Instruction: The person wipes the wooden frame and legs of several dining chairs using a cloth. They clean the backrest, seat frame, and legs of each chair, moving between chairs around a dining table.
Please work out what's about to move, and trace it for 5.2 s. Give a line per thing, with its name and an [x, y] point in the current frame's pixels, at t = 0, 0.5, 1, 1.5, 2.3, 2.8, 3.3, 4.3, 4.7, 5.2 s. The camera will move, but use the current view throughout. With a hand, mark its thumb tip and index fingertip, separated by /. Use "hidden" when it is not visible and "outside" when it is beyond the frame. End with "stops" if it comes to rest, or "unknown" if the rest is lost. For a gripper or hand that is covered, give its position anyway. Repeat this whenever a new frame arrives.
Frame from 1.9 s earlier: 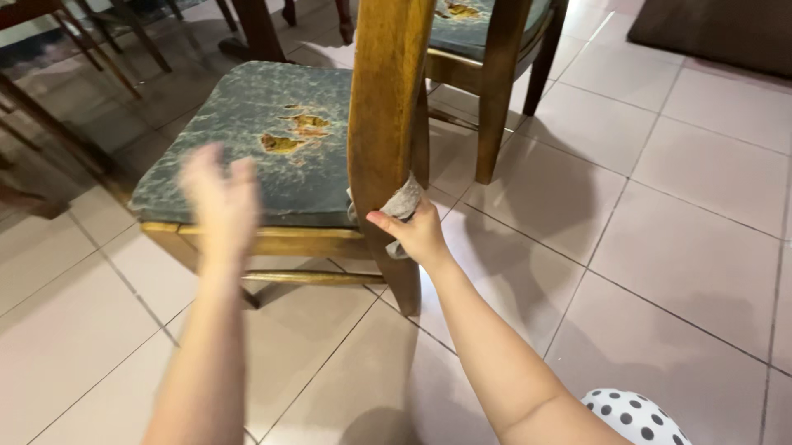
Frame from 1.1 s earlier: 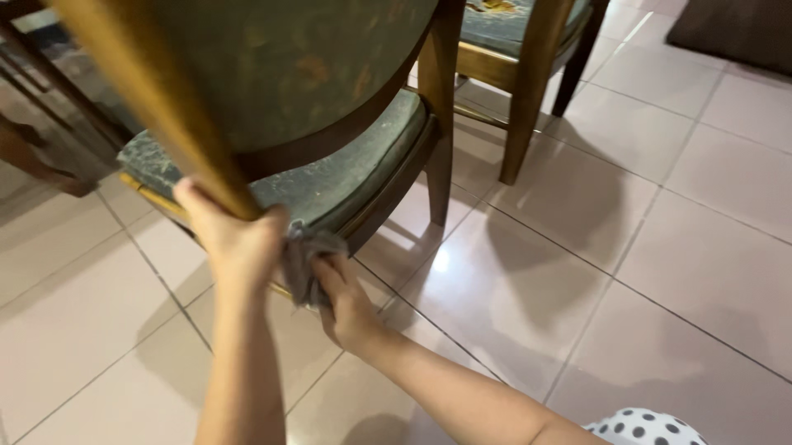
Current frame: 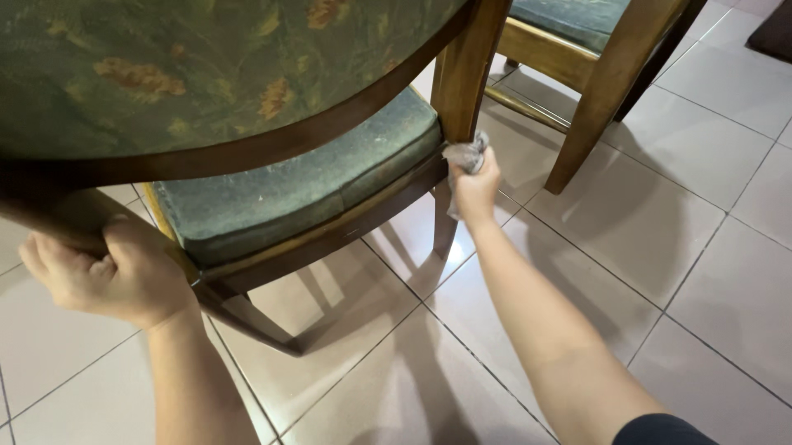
grey cleaning cloth: [467, 158] [507, 41] [554, 192] [510, 280] [568, 116] [508, 367] [562, 320] [517, 359] [483, 169] [511, 248]
wooden chair with torn green seat: [285, 155] [294, 148] [314, 208] [351, 280] [355, 273] [377, 272] [407, 289] [412, 289] [419, 281] [415, 248]
left hand: [108, 247]/[89, 218] [95, 227]/[81, 214] [76, 222]/[58, 231] [459, 315]/[457, 265] [463, 332]/[497, 275] [473, 315]/[489, 291] [493, 312]/[486, 321] [540, 333]/[512, 313] [542, 333]/[523, 334] [553, 343]/[541, 343]
right hand: [453, 148]/[471, 129] [478, 49]/[477, 29] [581, 208]/[492, 192] [525, 329]/[483, 257] [609, 152]/[588, 64] [501, 379]/[497, 342] [547, 371]/[538, 308] [519, 367]/[504, 330] [501, 164]/[485, 157] [527, 243]/[501, 230]

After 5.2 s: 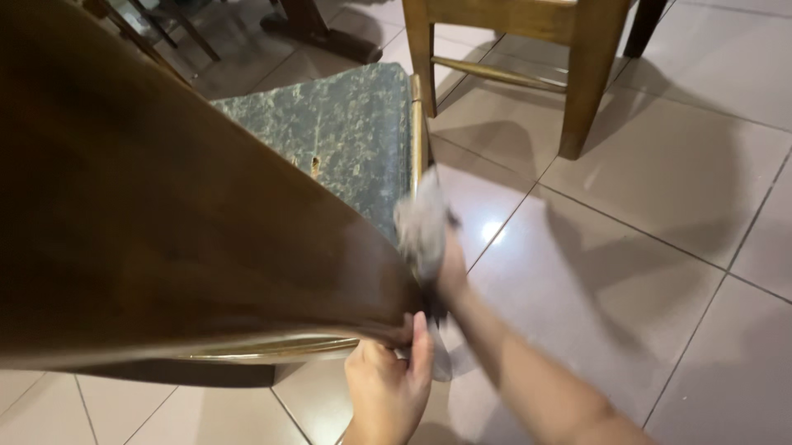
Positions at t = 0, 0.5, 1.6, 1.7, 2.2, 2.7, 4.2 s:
grey cleaning cloth: [423, 225] [436, 155] [432, 332] [446, 342] [435, 342] [430, 311] [386, 280]
wooden chair with torn green seat: [254, 247] [242, 285] [256, 300] [255, 298] [288, 304] [306, 285] [231, 311]
left hand: [423, 321]/[407, 324] [413, 328]/[394, 327] [402, 318]/[378, 304] [400, 314]/[377, 301] [402, 327]/[398, 292] [395, 319]/[401, 298] [331, 301]/[404, 294]
right hand: [438, 217]/[411, 208] [432, 140]/[409, 146] [431, 308]/[424, 297] [434, 334]/[429, 330] [439, 365]/[431, 348] [426, 357]/[414, 351] [360, 335]/[371, 331]

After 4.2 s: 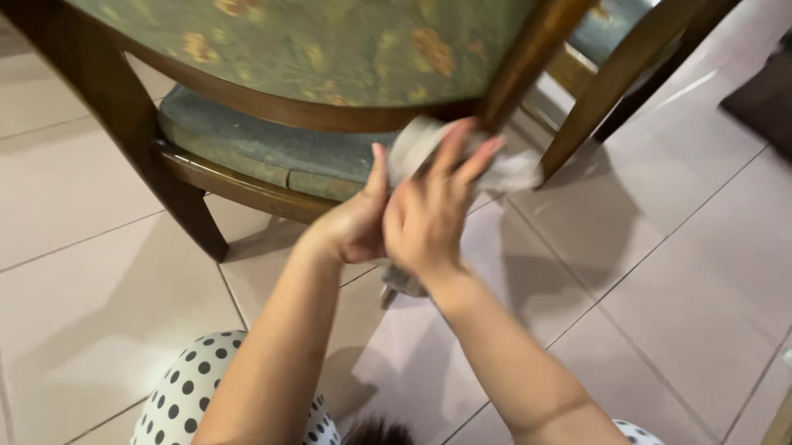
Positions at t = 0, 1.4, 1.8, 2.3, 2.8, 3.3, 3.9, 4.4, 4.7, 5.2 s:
grey cleaning cloth: [445, 155] [454, 135] [449, 133] [341, 202] [391, 201] [554, 165] outside hidden outside [551, 41]
wooden chair with torn green seat: [322, 117] [340, 56] [335, 63] [315, 100] [336, 104] [363, 67] [350, 66] [342, 52] [323, 55] [312, 38]
left hand: [386, 160]/[434, 191] [455, 117]/[475, 103] [449, 131]/[467, 117] [354, 205]/[349, 188] [388, 201]/[413, 207] [468, 131]/[450, 95] [466, 144]/[489, 115] [471, 144]/[488, 111] [466, 145]/[476, 113] [455, 128]/[466, 96]
right hand: [405, 190]/[411, 194] [532, 139]/[496, 108] [517, 141]/[491, 113] [496, 168]/[470, 126] [507, 186]/[491, 141] [595, 137]/[601, 103] outside unknown

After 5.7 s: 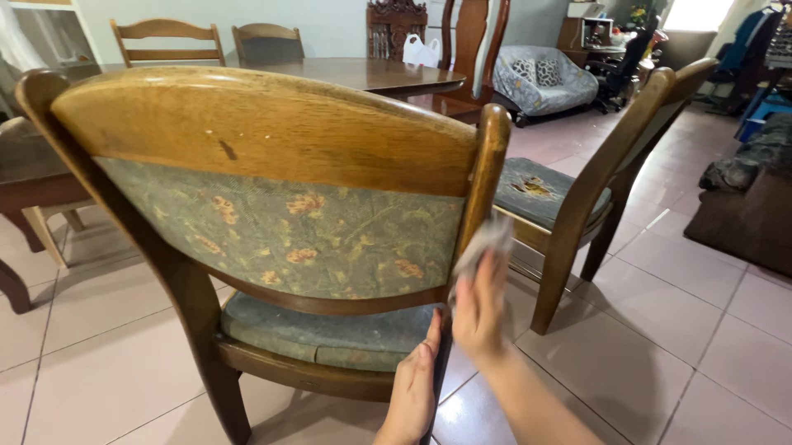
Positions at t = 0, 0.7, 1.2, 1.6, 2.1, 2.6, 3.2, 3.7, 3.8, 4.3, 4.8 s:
grey cleaning cloth: [483, 247] [462, 346] [456, 330] [443, 288] [484, 126] [439, 76] [637, 168] [642, 226] [628, 211] [486, 150] [383, 129]
wooden chair with torn green seat: [322, 297] [334, 314] [335, 296] [335, 278] [341, 314] [372, 216] [380, 291] [400, 286] [395, 282] [338, 258] [290, 241]
left hand: [425, 343]/[437, 315] [236, 346]/[233, 331] [211, 302]/[189, 305] [216, 304]/[190, 310] [225, 362]/[197, 357] [174, 417]/[176, 425] [144, 216]/[169, 274] [235, 244]/[236, 258] [240, 237]/[240, 250] [204, 221]/[211, 233] [166, 196]/[171, 201]
right hand: [468, 264]/[494, 221] [433, 356]/[471, 324] [444, 337]/[462, 309] [433, 281]/[451, 266] [492, 91]/[462, 120] [247, 47]/[295, 81] [663, 93]/[653, 121] [604, 204]/[590, 227] [593, 193]/[582, 212] [478, 133]/[468, 147] [380, 110]/[377, 121]

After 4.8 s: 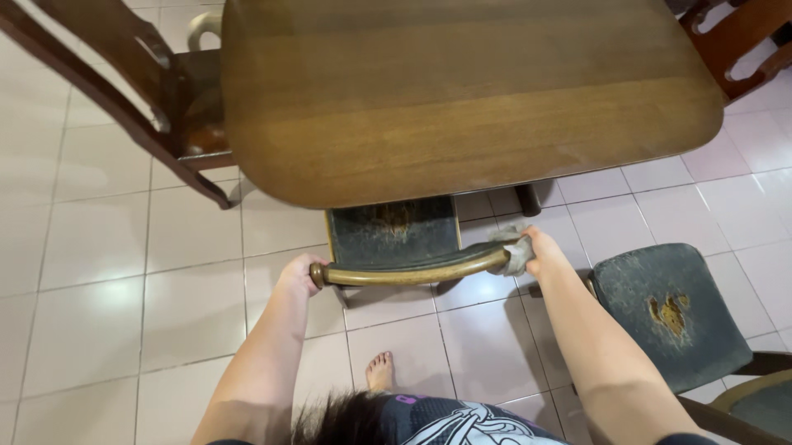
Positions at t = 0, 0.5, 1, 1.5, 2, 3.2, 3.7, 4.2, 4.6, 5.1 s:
grey cleaning cloth: [514, 251] [507, 188] [379, 227] [556, 246] outside outside outside outside outside [763, 245]
wooden chair with torn green seat: [398, 247] [397, 228] [389, 235] [420, 225] stops
wooden chair with torn green seat: [687, 340] [687, 340] [687, 340] [687, 340] [687, 340] [713, 329] [722, 341] [730, 340] [709, 309] [634, 234]
left hand: [324, 259]/[326, 259] [311, 234]/[314, 233] [303, 227]/[303, 227] [503, 284]/[500, 271] outside/[789, 436] [767, 401]/[749, 400] [757, 412]/[743, 408] [781, 409]/[769, 408] [745, 362]/[738, 362] [607, 261]/[600, 261]
right hand: [524, 229]/[516, 231] [483, 182]/[500, 184] [390, 245]/[395, 242] [620, 260]/[592, 249] outside outside outside outside outside [780, 219]/[760, 222]

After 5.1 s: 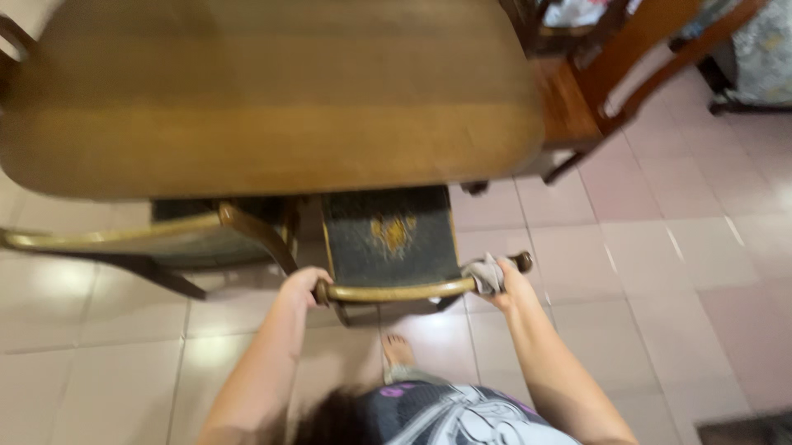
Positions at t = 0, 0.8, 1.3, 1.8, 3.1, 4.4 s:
grey cleaning cloth: [484, 274] [436, 188] [314, 166] outside outside outside
wooden chair with torn green seat: [396, 253] [366, 182] [363, 165] [204, 184] hidden hidden
left hand: [332, 274]/[329, 273] [288, 178]/[289, 182] [267, 177]/[282, 185] outside outside outside
right hand: [498, 251]/[485, 252] [446, 173]/[436, 175] [317, 165]/[325, 167] [18, 165]/outside outside outside

